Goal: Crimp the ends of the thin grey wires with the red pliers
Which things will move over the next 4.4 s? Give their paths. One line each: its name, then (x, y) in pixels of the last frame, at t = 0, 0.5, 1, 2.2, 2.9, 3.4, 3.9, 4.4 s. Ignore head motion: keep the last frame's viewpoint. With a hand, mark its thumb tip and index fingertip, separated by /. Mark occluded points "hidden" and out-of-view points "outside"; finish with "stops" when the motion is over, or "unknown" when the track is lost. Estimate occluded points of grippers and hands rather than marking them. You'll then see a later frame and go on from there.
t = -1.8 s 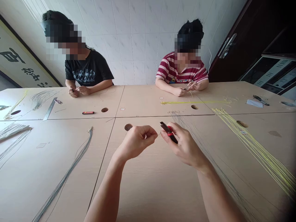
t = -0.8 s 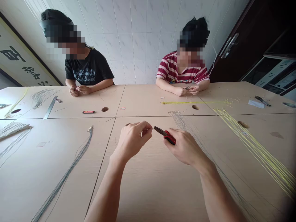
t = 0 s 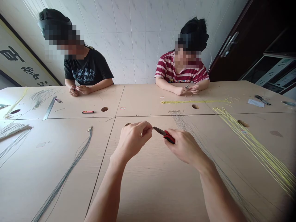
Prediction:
red and black pliers: (166, 134) (165, 134) (165, 134) (163, 147) (163, 147) (162, 147) (162, 147) (165, 138)
thin grey wire: (152, 128) (152, 127) (149, 127) (148, 144) (148, 144) (147, 147) (147, 148) (147, 139)
left hand: (147, 131)/(149, 134) (149, 130)/(150, 129) (140, 125)/(141, 132) (146, 125)/(139, 131) (147, 126)/(139, 131) (147, 127)/(139, 131) (147, 126)/(139, 131) (142, 122)/(135, 128)
right hand: (167, 139)/(171, 143) (166, 138)/(170, 142) (165, 138)/(169, 142) (167, 148)/(169, 151) (168, 147)/(170, 150) (166, 146)/(168, 150) (167, 147)/(168, 150) (162, 141)/(161, 141)

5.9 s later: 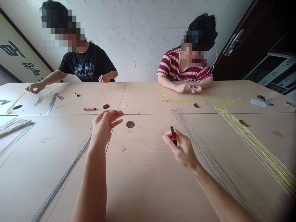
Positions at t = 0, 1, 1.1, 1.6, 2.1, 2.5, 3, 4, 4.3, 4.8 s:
red and black pliers: (174, 137) (179, 139) (179, 139) (180, 142) (181, 143) (178, 143) (179, 140) (175, 137) stops
thin grey wire: (149, 129) (151, 147) (148, 155) (150, 158) (148, 163) (139, 166) (143, 167) (159, 137) (159, 138) (161, 138)
left hand: (114, 112)/(116, 114) (165, 141)/(166, 134) (163, 141)/(165, 140) (163, 137)/(164, 142) (164, 141)/(166, 144) (165, 140)/(165, 144) (166, 137)/(164, 142) (158, 136)/(159, 132) (160, 139)/(160, 140) (159, 137)/(160, 141)
right hand: (165, 136)/(167, 144) (172, 141)/(175, 146) (171, 141)/(174, 147) (171, 142)/(174, 149) (173, 143)/(175, 149) (170, 142)/(172, 149) (169, 140)/(171, 145) (165, 138)/(168, 142) stops

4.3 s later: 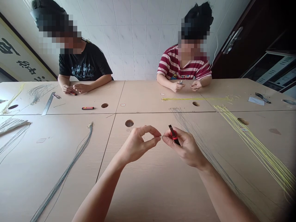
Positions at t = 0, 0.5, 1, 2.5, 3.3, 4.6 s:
red and black pliers: (175, 136) (174, 138) (168, 152) (179, 143) (177, 141) (175, 141)
thin grey wire: (158, 137) (160, 137) (160, 143) (163, 140) (162, 140) (160, 138)
left hand: (159, 138)/(160, 139) (158, 136)/(159, 140) (159, 143)/(157, 147) (160, 141)/(161, 144) (160, 139)/(160, 141) (156, 138)/(157, 138)
right hand: (163, 137)/(167, 142) (164, 138)/(168, 143) (168, 142)/(163, 146) (169, 142)/(171, 146) (166, 140)/(170, 146) (169, 140)/(169, 144)

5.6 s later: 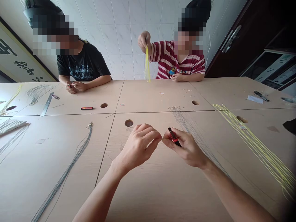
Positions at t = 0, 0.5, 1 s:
red and black pliers: (174, 138) (172, 142) (172, 143)
right hand: (164, 139)/(170, 145) (168, 139)/(167, 144) (171, 138)/(166, 142)

